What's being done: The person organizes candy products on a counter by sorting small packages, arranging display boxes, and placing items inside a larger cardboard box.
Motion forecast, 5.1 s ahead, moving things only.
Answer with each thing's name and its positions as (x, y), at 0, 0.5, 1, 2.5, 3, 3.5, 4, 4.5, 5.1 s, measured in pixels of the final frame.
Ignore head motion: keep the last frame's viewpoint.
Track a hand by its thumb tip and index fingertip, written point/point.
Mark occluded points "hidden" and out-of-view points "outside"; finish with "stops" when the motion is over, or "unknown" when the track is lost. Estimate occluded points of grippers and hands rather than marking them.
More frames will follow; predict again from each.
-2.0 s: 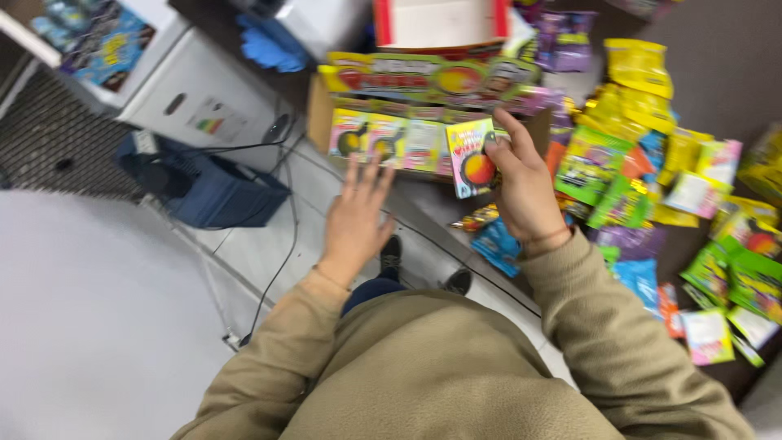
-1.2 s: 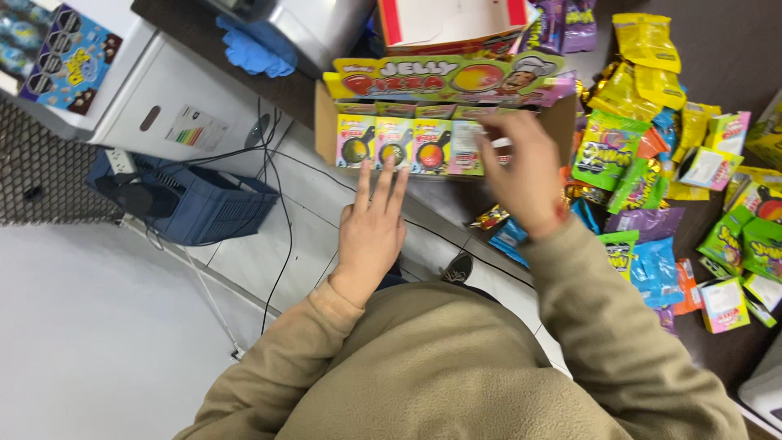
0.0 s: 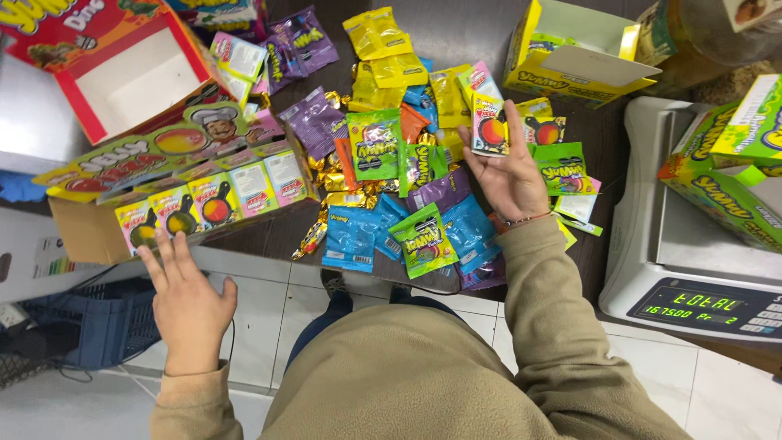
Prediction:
small jelly pizza candy box: (490, 126) (277, 177) (255, 189) (250, 194) stops
small jelly pizza candy box: (479, 83) (479, 83) (479, 83) (450, 114) (237, 183) (282, 177) (275, 182) (284, 179) (287, 181)
right hand: (486, 162)/(508, 101) (288, 195)/(289, 141) (264, 197)/(266, 169) (467, 120)/(437, 110) (244, 175)/(228, 139) (293, 181)/(289, 174) (249, 241)/(270, 202) (258, 236)/(277, 202) (264, 235)/(279, 203)

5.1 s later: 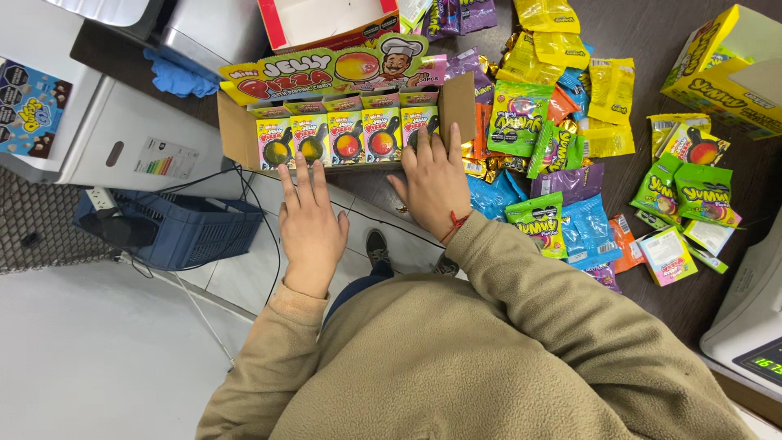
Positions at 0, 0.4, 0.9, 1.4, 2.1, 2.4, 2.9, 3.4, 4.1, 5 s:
small jelly pizza candy box: (696, 147) (696, 147) (696, 147) (696, 147) (724, 120) (600, 107) (426, 122) (416, 123) stops
left hand: (341, 218)/(316, 164) (341, 217)/(316, 163) (347, 213)/(316, 155) (351, 193)/(316, 152) (345, 199)/(321, 159) (344, 202)/(318, 162) (335, 205)/(313, 167) stops
right hand: (387, 176)/(409, 149) (410, 164)/(414, 156) (586, 141)/(618, 100) (700, 151)/(776, 142) (719, 119)/(728, 116) (620, 107)/(607, 110) (443, 134)/(437, 117) (424, 142)/(424, 139) (395, 182)/(403, 140) (421, 168)/(405, 150)

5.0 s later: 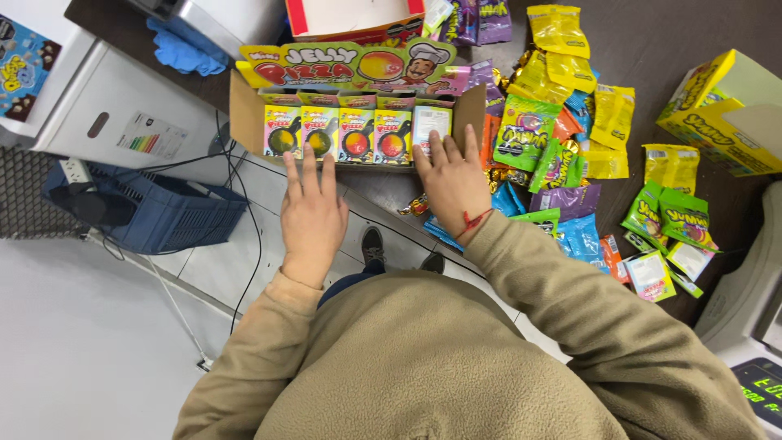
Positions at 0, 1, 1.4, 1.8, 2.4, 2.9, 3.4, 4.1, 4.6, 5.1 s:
small jelly pizza candy box: (431, 130) (414, 135) stops
small jelly pizza candy box: (650, 276) (650, 276) (650, 276) (650, 276) (655, 277) (659, 278) (593, 244) stops
long green candy stick: (681, 280) (681, 280) (681, 280) (681, 280) (681, 280) (681, 280) (681, 280) (676, 264) (617, 135) (560, 118)
green Yummy gummy bag: (540, 222) (529, 226) (538, 210) (567, 196) (628, 161) stops
blue gummy bag: (444, 231) (460, 201) (479, 184) hidden hidden hidden hidden hidden hidden hidden
blue gummy bag: (580, 241) (605, 246) (620, 227) (633, 236) (636, 219) (619, 222) hidden hidden hidden hidden
purple gummy bag: (566, 200) (589, 192) (605, 178) (611, 185) (611, 185) (587, 182) hidden hidden hidden hidden
purple Yummy gummy bag: (660, 271) (660, 271) (660, 271) (660, 271) (660, 271) (660, 271) (636, 242) (585, 266) stops
orange candy packet: (613, 259) (613, 259) (613, 259) (613, 259) (613, 259) (613, 259) (622, 245) (620, 255) stops
left hand: (337, 199)/(327, 157) (477, 248)/(504, 213) (512, 222)/(532, 187) (516, 192)/(532, 178) (654, 159)/(681, 121) (613, 249)/(630, 227) (646, 217)/(666, 212) (665, 250)/(692, 248) (627, 135)/(631, 100) (509, 109)/(512, 92)
right hand: (431, 170)/(416, 151) (519, 218)/(548, 185) (537, 211)/(562, 175) (575, 196)/(581, 182) (663, 234)/(713, 222) (642, 285)/(682, 277) (581, 263)/(606, 242) (691, 294)/(734, 282) (571, 156)/(580, 144) (545, 93)/(525, 109)

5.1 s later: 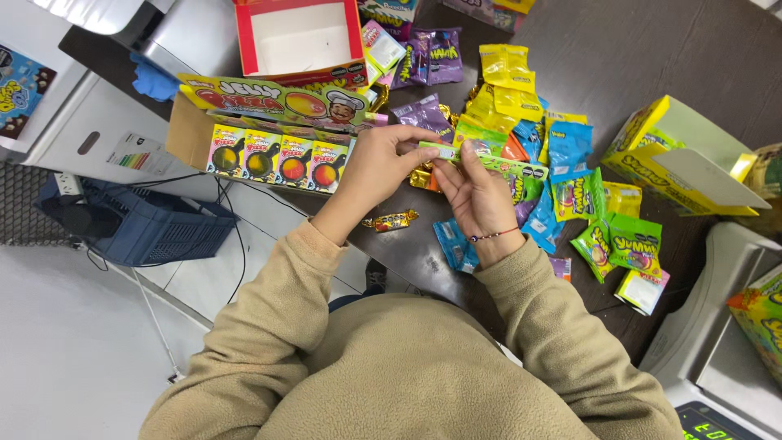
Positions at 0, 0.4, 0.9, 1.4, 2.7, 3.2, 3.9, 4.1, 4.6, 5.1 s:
long green candy stick: (484, 161) (481, 130) (501, 94) (506, 90) outside (433, 109) (318, 270) hidden hidden hidden
La Yapa candy display box: (489, 10) (489, 10) (489, 10) outside outside (550, 158) (460, 276) (456, 276) (460, 268) (463, 260)
left hand: (433, 152)/(437, 136) (446, 111)/(445, 102) (450, 29)/(459, 20) (492, 6)/(485, 4) outside (493, 151)/(498, 127) (416, 301)/(436, 256) (410, 300)/(434, 251) (418, 283)/(432, 235) (407, 262)/(412, 244)
right hand: (463, 139)/(451, 151) (483, 119)/(457, 134) outside outside (651, 13)/(662, 10) (577, 197)/(607, 178) (472, 311)/(499, 297) (475, 305)/(504, 296) (495, 284)/(531, 288) (417, 283)/(429, 271)

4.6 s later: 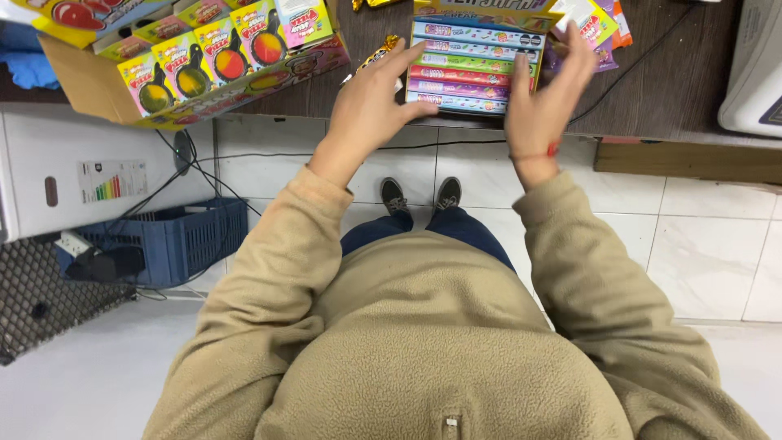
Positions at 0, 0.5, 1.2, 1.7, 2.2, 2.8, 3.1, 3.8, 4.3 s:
long green candy stick: hidden hidden (363, 86) (389, 73) (446, 90) (459, 104) (464, 107) (460, 109) (455, 111)
left hand: (436, 110)/(423, 41) (411, 91)/(407, 71) (393, 73)/(389, 64) (294, 17)/outside (377, 54)/(398, 10) (420, 109)/(417, 86) (424, 115)/(426, 96) (429, 107)/(427, 95) (420, 100)/(424, 95)
right hand: (524, 56)/(571, 23) (435, 117)/(442, 94) (437, 104)/(447, 96) (457, 67)/(468, 62) (470, 103)/(473, 91) (500, 111)/(496, 108) (494, 124)/(494, 116) (492, 119)/(490, 105) (490, 114)/(485, 105)

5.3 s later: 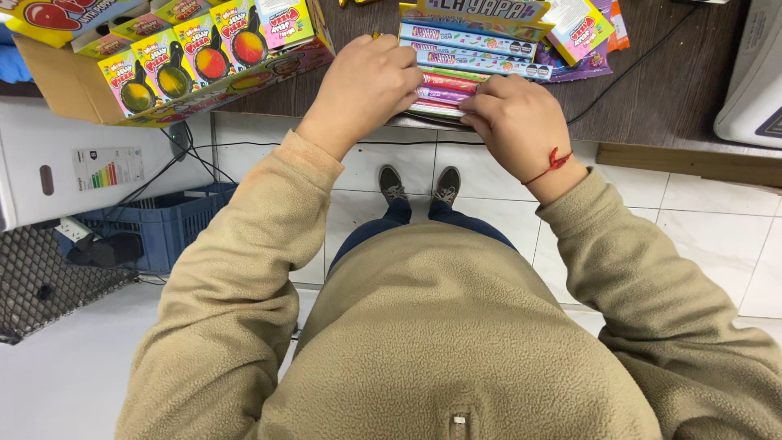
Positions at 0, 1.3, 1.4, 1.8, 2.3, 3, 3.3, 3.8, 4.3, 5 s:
long green candy stick: (437, 110) (441, 109) (440, 109) (441, 109) (436, 109) (527, 62) (505, 73) (480, 70) (477, 71) (508, 45)
left hand: (416, 95)/(406, 86) (407, 87)/(405, 20) (405, 89)/(404, 21) (406, 83)/(400, 14) (408, 78)/(418, 40) (388, 96)/(399, 89) (388, 97)/(398, 87) (394, 109)/(404, 98) (418, 109)/(398, 101) (445, 54)/(445, 40)
right hand: (463, 114)/(465, 107) (469, 126)/(466, 101) (468, 124)/(466, 100) (470, 123)/(464, 99) (474, 117)/(462, 102) (563, 91)/(556, 63) (535, 96)/(529, 71) (507, 95)/(504, 71) (505, 99)/(504, 74) (545, 81)/(546, 56)

